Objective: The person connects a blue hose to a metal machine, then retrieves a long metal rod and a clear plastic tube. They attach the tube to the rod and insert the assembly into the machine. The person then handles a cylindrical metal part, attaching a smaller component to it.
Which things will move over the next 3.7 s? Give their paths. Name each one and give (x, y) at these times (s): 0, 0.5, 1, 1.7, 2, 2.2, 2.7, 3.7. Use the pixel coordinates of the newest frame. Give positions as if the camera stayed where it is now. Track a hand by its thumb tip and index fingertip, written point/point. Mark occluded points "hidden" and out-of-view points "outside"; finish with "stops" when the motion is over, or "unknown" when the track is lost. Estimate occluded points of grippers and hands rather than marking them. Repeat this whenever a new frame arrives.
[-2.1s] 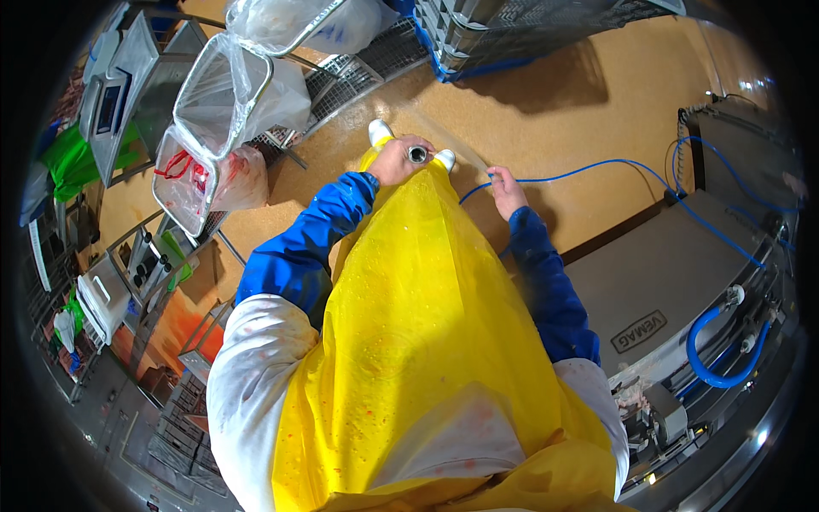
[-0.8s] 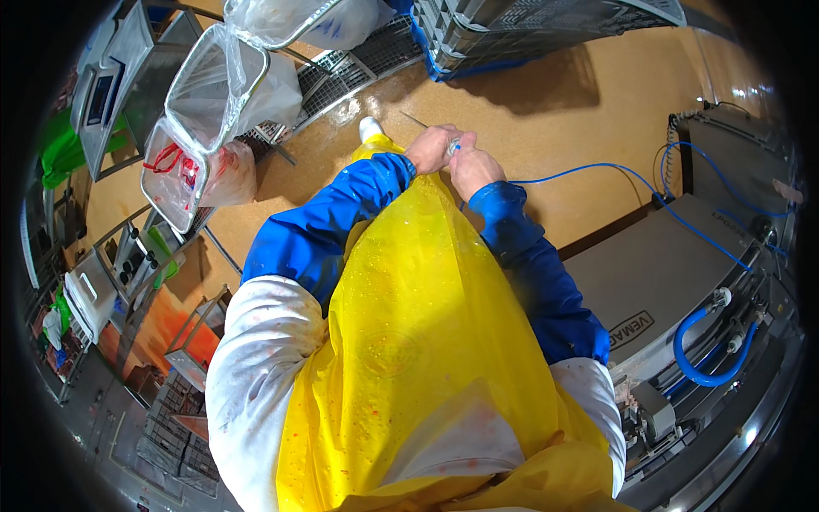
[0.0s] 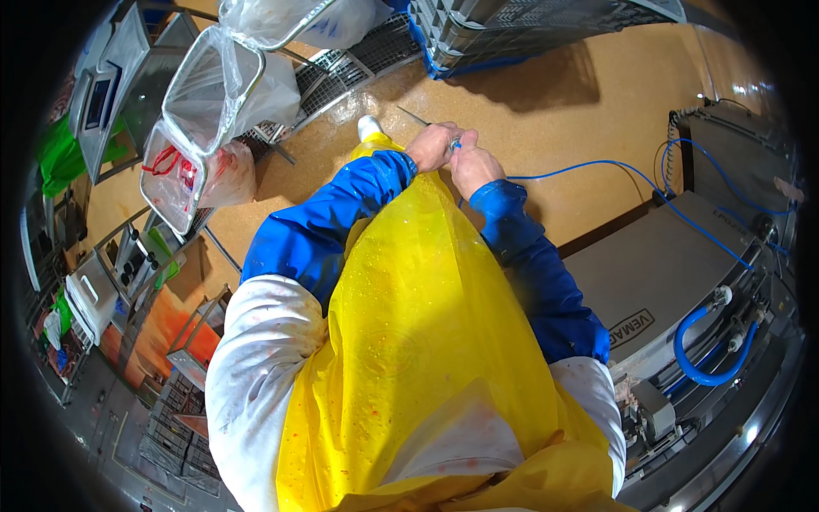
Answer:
long steel stuffing rod: (429, 127) (430, 125) (430, 125) (430, 126) (430, 126) (421, 140) (493, 193) (500, 442)
thin blue water hose: (563, 170) (562, 171) (561, 171) (561, 172) (562, 172) (561, 171) (556, 192) (506, 417)
left hand: (457, 153)/(464, 144) (458, 152)/(466, 142) (458, 152)/(466, 143) (457, 152)/(467, 142) (451, 150)/(454, 141) (436, 153)/(437, 145) (505, 217)/(508, 207) (497, 461)/(496, 452)
right hand: (457, 152)/(471, 141) (458, 151)/(473, 142) (459, 150)/(472, 143) (459, 150)/(473, 144) (477, 159)/(480, 145) (503, 171)/(504, 160) (609, 155)/(611, 146) (494, 399)/(501, 375)

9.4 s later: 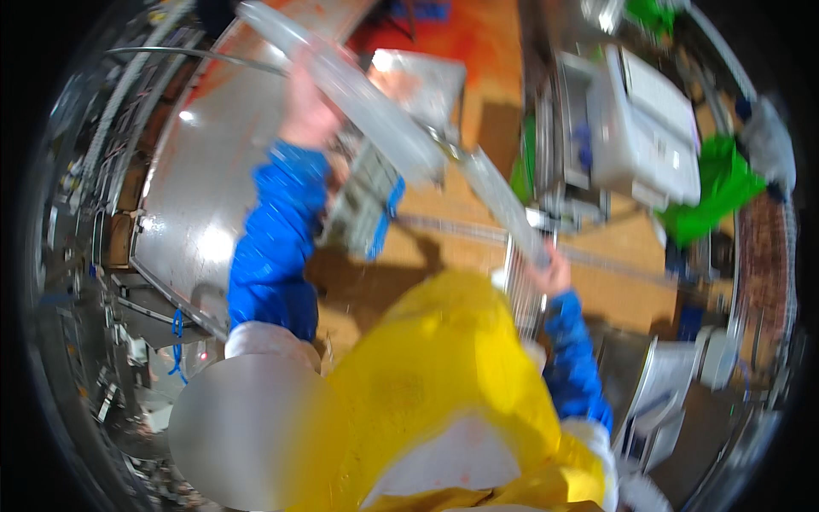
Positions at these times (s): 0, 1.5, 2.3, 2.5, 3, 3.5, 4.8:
long steel stuffing rod: (282, 73) (404, 163) hidden hidden hidden hidden hidden
long clear plastic tube: (346, 90) (334, 65) (546, 207) (572, 290) (592, 238) (563, 155) hidden
short clear plastic tube cap: (505, 207) (476, 249) (534, 338) (551, 386) (590, 264) hidden hidden
long clear plastic tube: (623, 100) (623, 100) (623, 100) (623, 100) (623, 100) (623, 100) (492, 211)
left hand: (317, 44)/(332, 51) (336, 36)/(344, 43) (522, 238)/(524, 232) (475, 272)/(471, 267) (446, 280)/(442, 279) (460, 296)/(457, 298) (506, 214)/(513, 221)
right hand: (525, 264)/(532, 244) (506, 310)/(516, 290) (520, 375)/(535, 356) (533, 420)/(547, 412) (578, 275)/(587, 273) (564, 226)/(574, 215) (511, 348)/(512, 326)

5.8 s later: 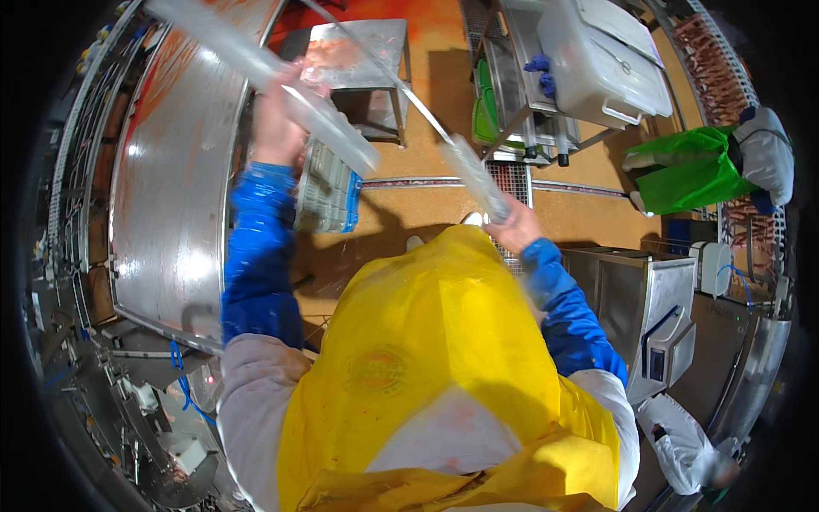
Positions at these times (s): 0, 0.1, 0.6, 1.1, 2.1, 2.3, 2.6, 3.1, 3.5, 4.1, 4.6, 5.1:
long clear plastic tube: (269, 74) (342, 90) (342, 49) (377, 81) (404, 94) (426, 96) (437, 101) (528, 230) (533, 200) hidden hidden hidden
short clear plastic tube cap: (479, 179) (446, 173) (500, 194) (492, 173) (492, 187) (493, 181) (496, 183) (537, 315) (540, 238) hidden hidden hidden
long steel stuffing rod: (397, 79) (387, 116) (384, 106) (437, 145) (440, 147) (456, 148) (460, 123) (382, 145) (370, 192) (395, 223) (364, 250) (367, 442)
left hand: (280, 66)/(290, 62) (341, 78)/(351, 76) (349, 27)/(346, 26) (362, 44)/(366, 49) (406, 65)/(410, 67) (425, 69)/(430, 72) (445, 76)/(451, 79) (374, 103)/(380, 102) (386, 187)/(386, 186) (424, 242)/(420, 241) (414, 298)/(411, 294) (423, 427)/(432, 412)
right hand: (490, 230)/(495, 203) (466, 223)/(471, 193) (516, 238)/(519, 217) (493, 216)/(512, 185) (496, 213)/(508, 204) (496, 217)/(503, 201) (488, 222)/(493, 199) (526, 355)/(532, 340) (534, 258)/(542, 252) (519, 153)/(529, 152) (315, 204)/(324, 213) (301, 390)/(289, 384)

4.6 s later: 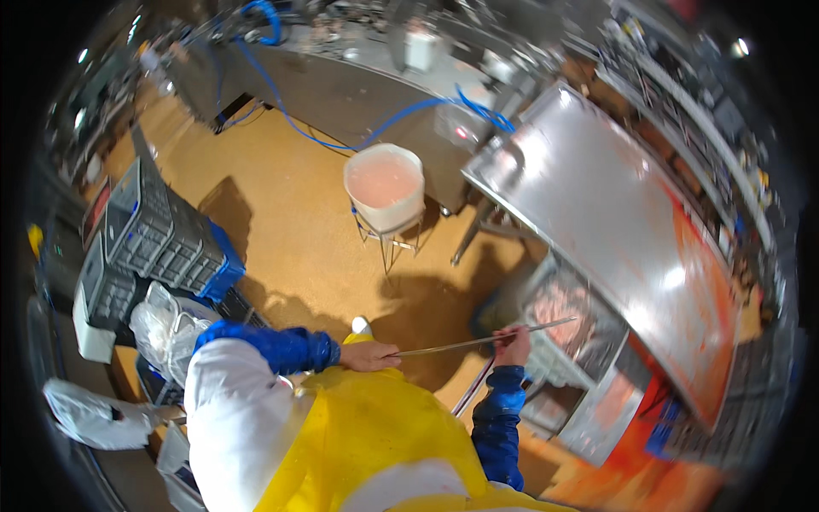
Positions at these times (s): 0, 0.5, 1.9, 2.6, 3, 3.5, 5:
long steel stuffing rod: (461, 344) (295, 214) (260, 94) (251, 61) (229, 40) (244, 45) (287, 12)
small round ring fitting: hidden hidden (339, 52) (292, 15) (226, 76) hidden hidden
left hand: (398, 360)/(400, 357) (276, 275)/(282, 292) (226, 122)/(225, 133) (221, 106)/(220, 115) (219, 81)/(223, 80) (226, 104)/(224, 109) (281, 20)/(285, 16)
right hand: (520, 327)/(508, 330) (377, 192)/(388, 186) (334, 55)/(334, 58) (295, 11)/(290, 12) (231, 28)/(230, 34) (225, 29)/(225, 36) (283, 14)/(287, 11)

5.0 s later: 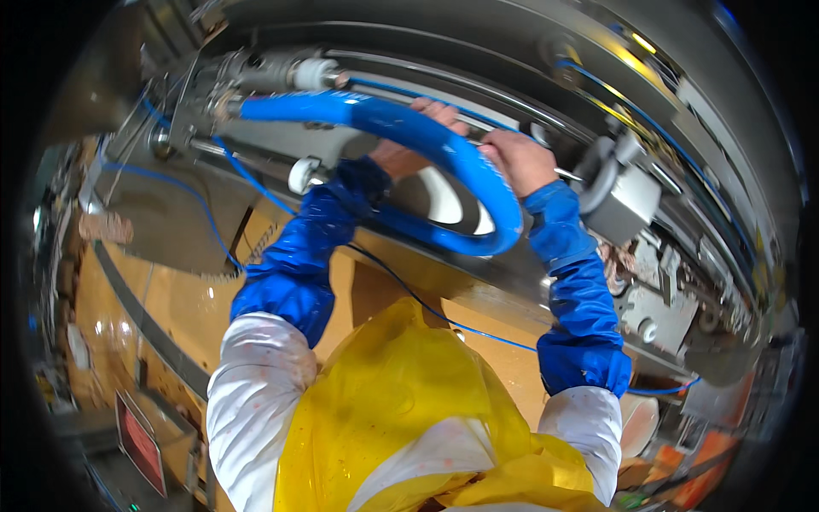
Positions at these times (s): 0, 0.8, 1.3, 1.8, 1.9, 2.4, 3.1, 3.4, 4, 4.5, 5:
long steel stuffing rod: (476, 138) (403, 104) (424, 151) (437, 150) (440, 151) (427, 149) (442, 157) (444, 156) (437, 157) (436, 157) (448, 106)
left hand: (444, 152)/(451, 135) (396, 108)/(401, 103) (386, 100)/(393, 95) (403, 93)/(404, 85) (403, 94)/(404, 88) (391, 101)/(392, 99) (405, 101)/(408, 97) (409, 103)/(409, 97) (403, 98)/(405, 93) (400, 102)/(400, 98) (345, 91)/(375, 86)
right hand: (484, 156)/(489, 143) (346, 100)/(356, 75) (334, 80)/(353, 71) (339, 67)/(358, 48) (345, 75)/(360, 49) (344, 93)/(356, 58) (341, 77)/(363, 69) (349, 87)/(363, 77) (334, 84)/(357, 79) (338, 86)/(353, 62) (479, 99)/(491, 97)

